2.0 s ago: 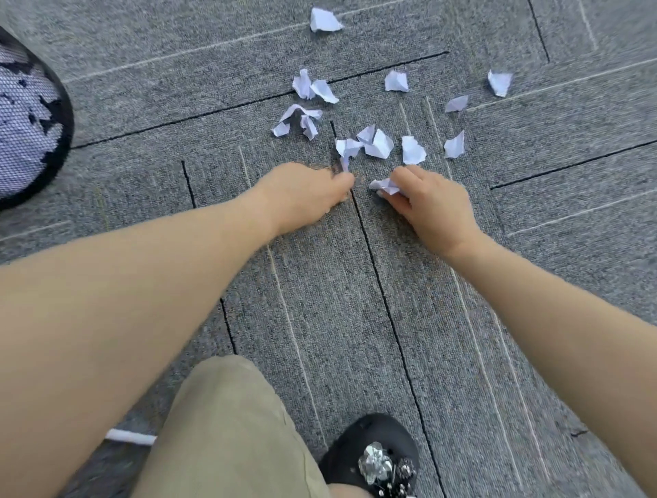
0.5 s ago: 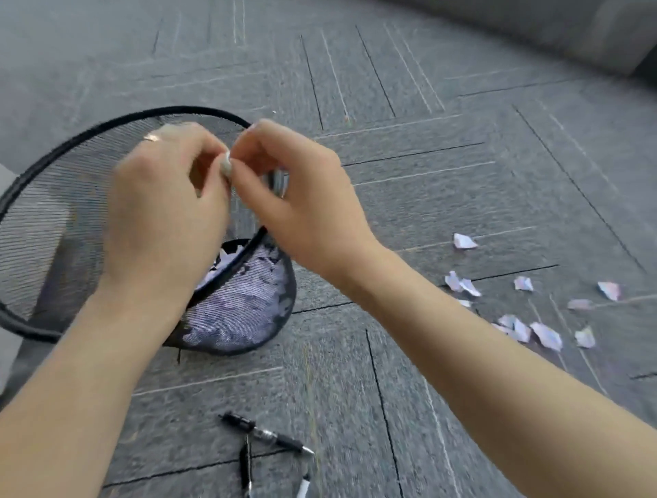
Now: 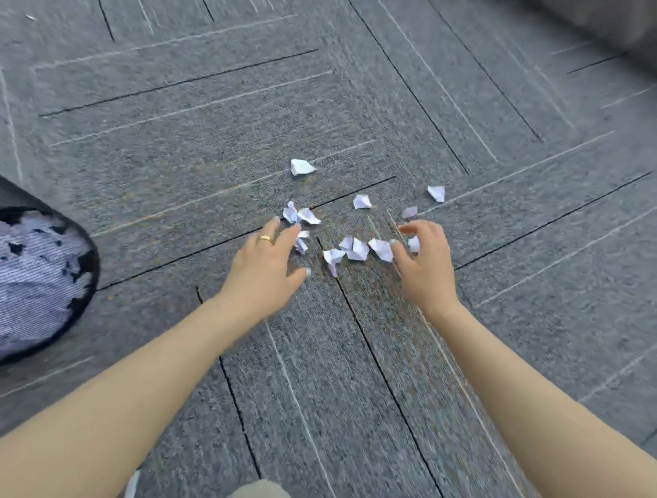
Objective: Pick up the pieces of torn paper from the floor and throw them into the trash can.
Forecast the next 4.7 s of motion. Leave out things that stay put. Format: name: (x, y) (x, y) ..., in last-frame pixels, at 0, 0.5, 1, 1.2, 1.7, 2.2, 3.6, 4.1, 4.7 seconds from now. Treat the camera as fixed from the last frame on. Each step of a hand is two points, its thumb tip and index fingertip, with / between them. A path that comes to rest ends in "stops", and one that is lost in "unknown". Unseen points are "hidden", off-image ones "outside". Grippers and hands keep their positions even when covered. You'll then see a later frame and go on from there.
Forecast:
bunch of paper scraps: (334, 244) (345, 244) (340, 247) (339, 244) (326, 244) (322, 229) (286, 238) (285, 241) hidden
pointed paper scrap: (436, 193) (436, 193) (436, 193) (436, 193) (436, 193) (436, 193) (400, 175) hidden hidden
white paper scrap: (414, 244) (414, 244) (386, 249) hidden hidden hidden hidden hidden hidden
white paper scrap: (381, 249) (381, 249) (381, 249) (381, 249) (358, 257) hidden hidden hidden hidden
left hand: (308, 264)/(296, 220) (366, 258)/(333, 214) (346, 256)/(323, 212) (355, 266)/(347, 222) (309, 247)/(319, 246) (324, 214)/(297, 233) (276, 233)/(280, 236) (261, 244)/(271, 228) (267, 228)/(278, 208)
right hand: (395, 241)/(398, 229) (382, 255)/(395, 230) (394, 248)/(383, 240) (385, 246)/(371, 237) (363, 260)/(355, 254) (403, 208)/(413, 206) (400, 184)/(395, 171) (373, 188)/(373, 202) (330, 158)/(327, 178)

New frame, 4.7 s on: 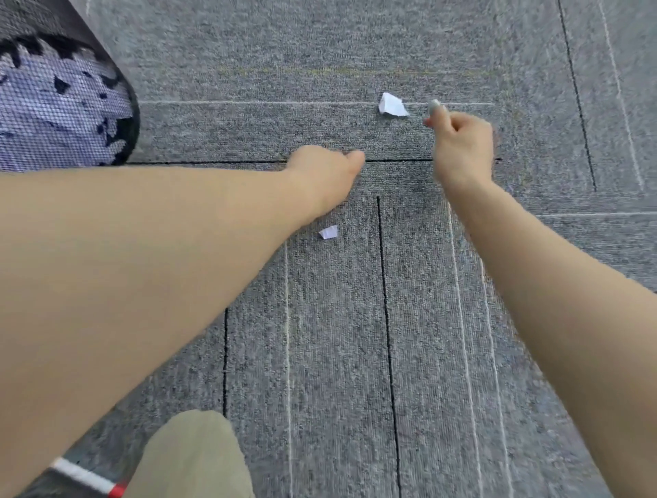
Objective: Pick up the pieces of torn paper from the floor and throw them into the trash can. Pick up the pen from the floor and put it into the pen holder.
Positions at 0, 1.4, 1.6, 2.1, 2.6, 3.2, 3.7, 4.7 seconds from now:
bunch of paper scraps: hidden (304, 219) (283, 246) (67, 145) outside hidden hidden hidden
large white paper scrap: (391, 105) (398, 219) hidden hidden hidden hidden hidden hidden
small paper scrap: (328, 232) (328, 232) (353, 231) hidden hidden hidden hidden hidden
black click pen: (44, 345) (44, 345) (44, 345) (44, 345) (44, 345) (44, 345) (44, 345) (56, 400)
left hand: (326, 163)/(347, 145) (298, 211)/(303, 220) (276, 234)/(297, 244) outside unknown
right hand: (437, 102)/(419, 129) (394, 205)/(394, 195) (351, 221)/(373, 212) outside/(134, 21) unknown

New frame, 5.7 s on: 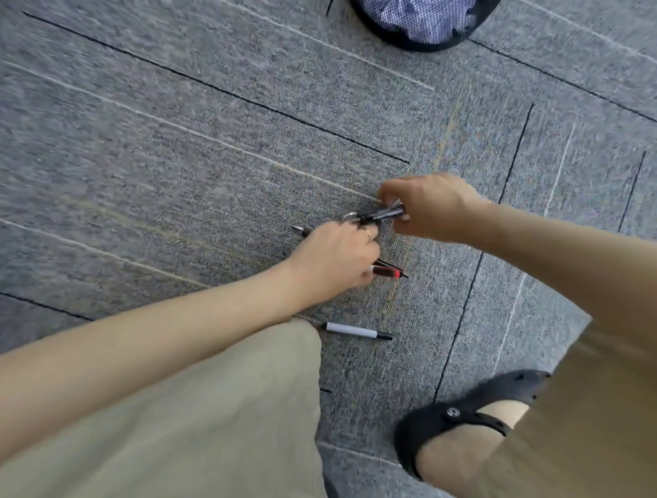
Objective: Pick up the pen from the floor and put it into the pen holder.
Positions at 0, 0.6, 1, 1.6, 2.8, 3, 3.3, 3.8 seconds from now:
black click pen: (382, 214) (411, 120) outside hidden hidden hidden hidden hidden
black click pen: (378, 216) (410, 125) outside hidden hidden hidden hidden hidden
black click pen: (354, 255) (356, 279) (298, 33) hidden hidden hidden hidden hidden
white marker with black cap: (390, 212) (406, 135) outside hidden hidden hidden hidden hidden
white marker with red cap: (378, 270) (375, 292) (313, 24) hidden hidden hidden hidden hidden
white marker with black cap: (356, 331) (368, 291) outside hidden hidden hidden hidden hidden
left hand: (358, 276)/(354, 260) (360, 292)/(358, 275) (333, 44)/(324, 48) unknown
right hand: (393, 215)/(381, 198) (393, 145)/(392, 155) outside unknown

